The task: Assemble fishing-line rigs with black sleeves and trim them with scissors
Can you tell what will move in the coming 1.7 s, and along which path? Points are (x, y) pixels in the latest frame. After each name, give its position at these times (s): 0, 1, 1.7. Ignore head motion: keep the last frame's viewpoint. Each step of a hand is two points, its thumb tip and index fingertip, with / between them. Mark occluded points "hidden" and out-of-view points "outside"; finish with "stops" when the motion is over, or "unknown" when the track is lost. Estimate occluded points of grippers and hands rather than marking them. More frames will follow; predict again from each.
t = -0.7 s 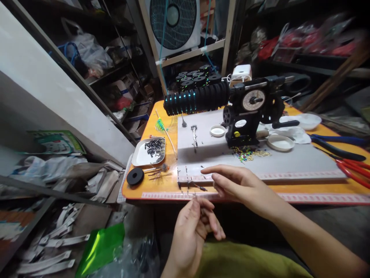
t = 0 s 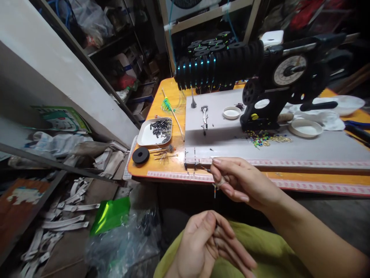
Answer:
left hand: (210, 209)/(232, 237) (206, 192)/(220, 182) (213, 197)/(226, 220)
right hand: (211, 160)/(217, 180) (213, 162)/(202, 173) (210, 158)/(216, 180)

